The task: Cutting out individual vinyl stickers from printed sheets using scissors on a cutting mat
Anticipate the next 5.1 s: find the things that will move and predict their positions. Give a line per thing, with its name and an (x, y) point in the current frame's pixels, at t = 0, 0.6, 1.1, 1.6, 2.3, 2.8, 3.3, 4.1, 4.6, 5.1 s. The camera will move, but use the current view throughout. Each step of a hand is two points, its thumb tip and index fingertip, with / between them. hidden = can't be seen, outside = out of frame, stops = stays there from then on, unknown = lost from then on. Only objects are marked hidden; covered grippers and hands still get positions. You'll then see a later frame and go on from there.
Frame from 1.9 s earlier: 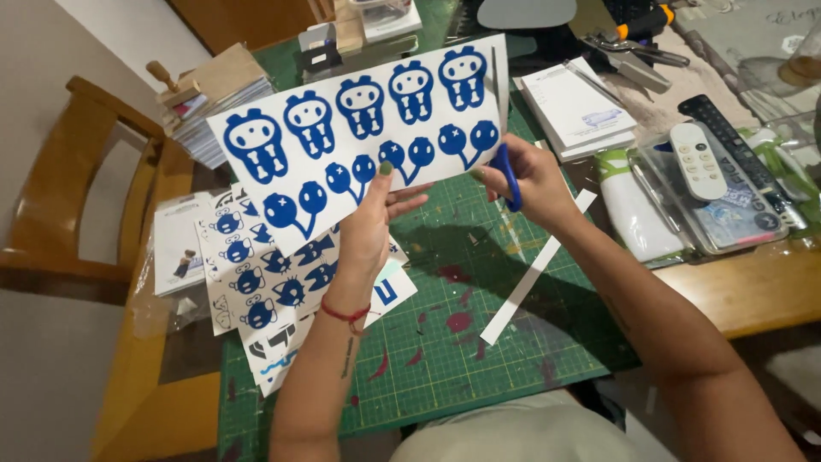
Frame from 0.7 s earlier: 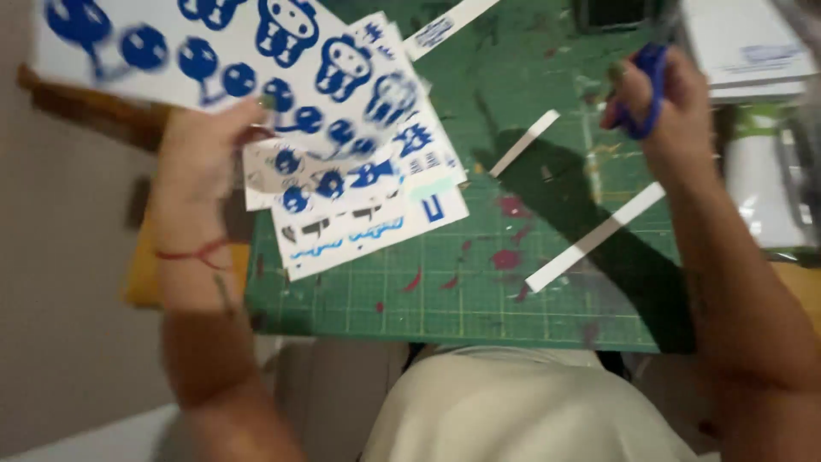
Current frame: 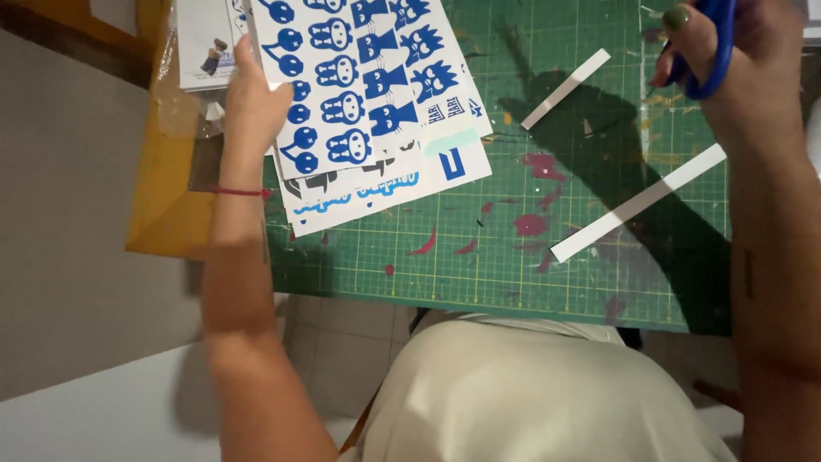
blue-handled scissors: (713, 32) (634, 70) (594, 99) (694, 16) (709, 6) (710, 5) (689, 26) (697, 25) hidden hidden
narrow strip with blue lettering sticker: outside outside outside outside outside outside outside (327, 42) (328, 52) (328, 52)
long white paper offcut: (648, 199) (648, 199) (648, 199) (648, 199) (648, 199) (648, 199) (648, 199) (648, 199) (733, 156) (769, 146)
short white paper offcut: (566, 90) (566, 90) (566, 90) (566, 90) (566, 90) (566, 90) (566, 90) (566, 90) (685, 51) (781, 77)
left hand: (287, 82)/(251, 39) (449, 135)/(448, 74) (444, 158)/(454, 115) outside outside outside outside/(297, 10) (376, 138)/(357, 97) (615, 217)/(626, 110) (708, 216)/(703, 162)
right hand: (675, 24)/(671, 4) (590, 108)/(595, 45) (563, 132)/(576, 86) (636, 49)/(675, 4) (639, 43)/outside (646, 39)/outside (635, 58)/(670, 9) (649, 47)/(680, 10) unknown

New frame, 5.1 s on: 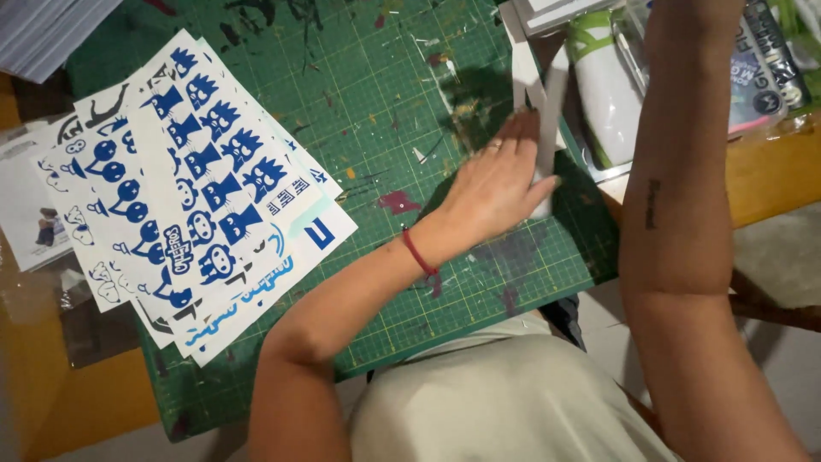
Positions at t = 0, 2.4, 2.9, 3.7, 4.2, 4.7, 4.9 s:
bunny and cherry sticker sheet: (151, 195) (151, 195) (151, 195) (151, 195) (129, 186) (105, 176) (95, 172)
narrow strip with blue lettering sticker: (158, 186) (158, 186) (158, 186) (158, 186) (139, 219) (116, 257) (106, 274)
long white paper offcut: (549, 128) (494, 139) stops
short white paper offcut: (522, 80) hidden (510, 92) stops
stack of printed sticker sheets: (209, 190) (209, 190) (209, 190) (209, 188) (114, 205) (27, 243) (151, 198)
left hand: (547, 191)/(526, 147) (301, 252)/(250, 195) (309, 255)/(251, 197) (280, 228)/(251, 200) (85, 247)/(102, 247) (3, 291)/(34, 281) (151, 229)/(171, 232)

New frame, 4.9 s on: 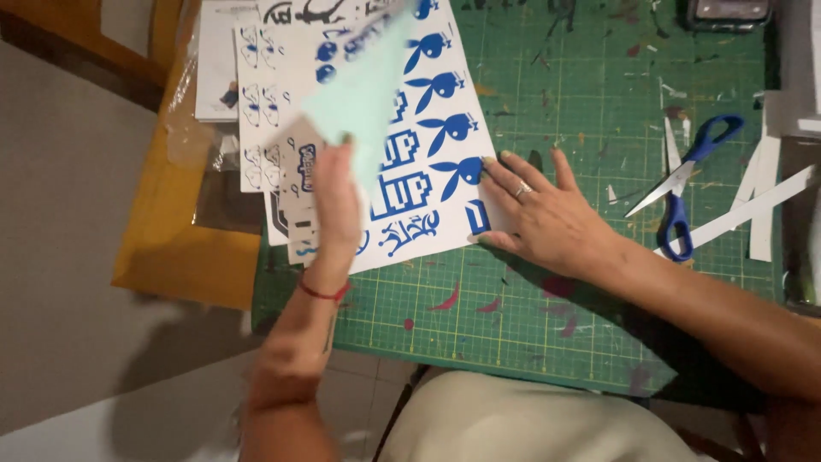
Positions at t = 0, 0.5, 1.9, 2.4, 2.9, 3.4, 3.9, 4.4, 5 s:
bunny and cherry sticker sheet: (328, 64) (368, 118) (382, 120) hidden hidden hidden hidden hidden hidden
narrow strip with blue lettering sticker: (308, 160) (326, 113) stops
basketball and crown sticker sheet: hidden hidden hidden (396, 139) (422, 127) (428, 117) stops
blue geometric logo sticker strip: hidden hidden hidden (450, 102) (487, 102) (500, 106) stops
stack of printed sticker sheets: (353, 109) (397, 114) (410, 118) (326, 67) (278, 84) (276, 88) stops
left hand: (350, 138)/(360, 149) (449, 171)/(447, 151) (428, 186)/(462, 150) (317, 131)/(308, 106) (267, 126)/(253, 103) (268, 128)/(244, 100) stops
right hand: (477, 239)/(487, 180) (477, 229)/(485, 179) (477, 231)/(476, 173) (488, 218)/(485, 163) (499, 215)/(516, 163) (504, 214)/(525, 167) (489, 230)/(507, 161) (488, 225)/(492, 150) (489, 225)/(499, 161)

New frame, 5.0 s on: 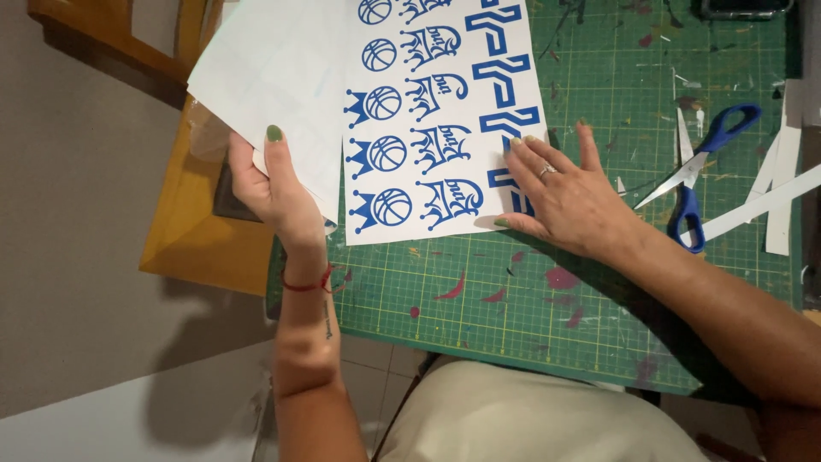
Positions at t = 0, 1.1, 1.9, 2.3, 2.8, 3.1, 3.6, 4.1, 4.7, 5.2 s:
blue-handled scissors: (691, 169) (691, 169) (691, 169) (691, 169) (691, 169) (691, 169) (691, 169) (691, 169) (691, 169) (673, 160)
bunny and cherry sticker sheet: hidden hidden hidden hidden hidden hidden (382, 88) (374, 168) stops
basketball and crown sticker sheet: (434, 109) (435, 106) (435, 106) (434, 106) (441, 105) (500, 78) outside (537, 146) outside outside
blue geometric logo sticker strip: (505, 96) (505, 94) (503, 94) (502, 94) (507, 93) (584, 56) outside (676, 115) (622, 13) outside
stack of printed sticker sheets: (278, 83) (280, 81) (282, 81) (280, 82) (290, 80) (341, 75) (395, 116) (400, 197) stops
left hand: (273, 127)/(245, 97) (272, 126)/(245, 97) (275, 125)/(247, 95) (274, 124)/(254, 95) (283, 125)/(269, 97) (330, 137)/(326, 111) (426, 168)/(424, 120) (408, 84)/(467, 84) (357, 10)/outside outside
right hand: (494, 221)/(506, 157) (492, 214)/(500, 165) (494, 207)/(496, 157) (488, 223)/(492, 163) (500, 214)/(502, 144) (561, 163)/(568, 123) outside (602, 284)/(630, 283) (751, 243)/(779, 161) (700, 197)/(701, 129)

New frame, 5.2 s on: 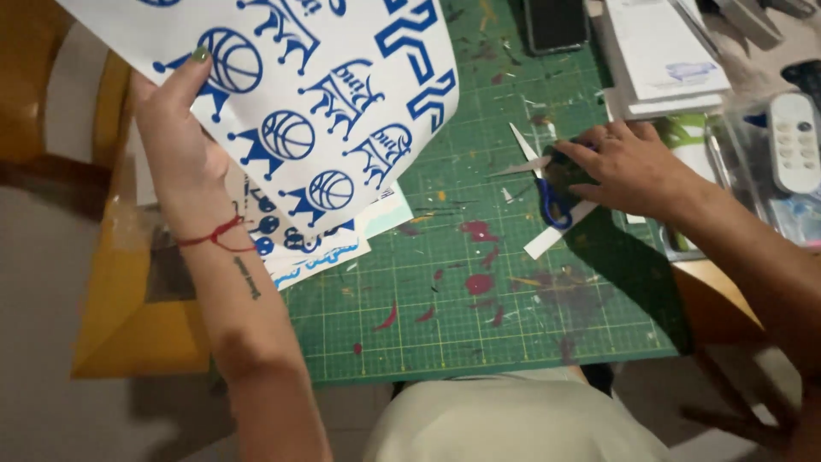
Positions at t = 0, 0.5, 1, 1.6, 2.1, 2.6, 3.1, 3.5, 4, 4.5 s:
blue-handled scissors: (543, 169) (544, 178) (506, 215) (495, 195) (501, 190) (505, 189) (512, 184) (520, 177) (529, 167) (534, 163)
basketball and crown sticker sheet: (289, 32) (262, 35) (265, 48) (301, 45) (299, 46) (303, 44) (322, 33) (346, 28) (388, 43) (418, 66)
blue geometric logo sticker strip: (413, 45) (409, 31) (420, 44) (447, 38) (460, 29) (473, 33) (503, 26) (523, 29) (543, 24) (566, 28)
left hand: (206, 61)/(183, 27) (148, 53)/(125, 24) (159, 58)/(142, 37) (191, 56)/(165, 32) (183, 55)/(154, 29) (199, 54)/(176, 18) (232, 55)/(214, 19) (253, 56)/(232, 16) (296, 68)/(277, 23) (318, 87)/(313, 41)
right hand: (571, 194)/(556, 142) (561, 198)/(559, 175) (515, 235)/(500, 215) (504, 227)/(490, 204) (506, 222)/(497, 203) (507, 224)/(499, 201) (511, 221)/(505, 200) (514, 212)/(509, 192) (520, 210)/(513, 184) (526, 206)/(522, 184)

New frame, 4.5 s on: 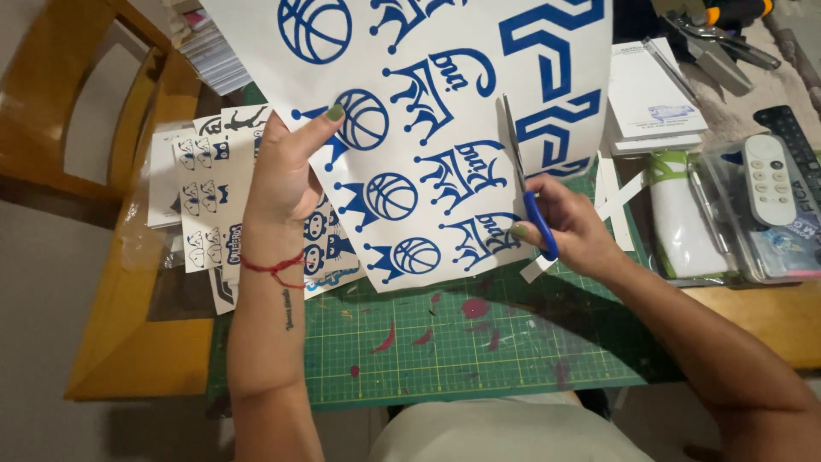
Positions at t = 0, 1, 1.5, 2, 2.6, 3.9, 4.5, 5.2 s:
blue-handled scissors: (527, 190) (548, 182) (557, 171) (530, 176) (531, 186) (580, 174) (586, 149) (506, 195)
basketball and crown sticker sheet: (421, 100) (462, 130) (470, 148) (439, 192) (445, 204) (460, 248) (453, 244) (397, 160)
blue geometric logo sticker strip: (554, 71) (601, 87) (610, 89) (570, 95) (572, 104) (633, 113) (540, 166) (540, 166)
left hand: (329, 117)/(327, 76) (380, 139)/(384, 103) (406, 146)/(414, 117) (380, 193)/(389, 165) (391, 206)/(399, 169) (402, 242)/(424, 201) (398, 231)/(421, 210) (347, 165)/(350, 150)
right hand: (520, 230)/(516, 210) (518, 222)/(519, 197) (517, 205)/(522, 188) (494, 205)/(501, 194) (497, 213)/(502, 203) (536, 194)/(541, 181) (556, 170)/(552, 171) (486, 230)/(489, 200)

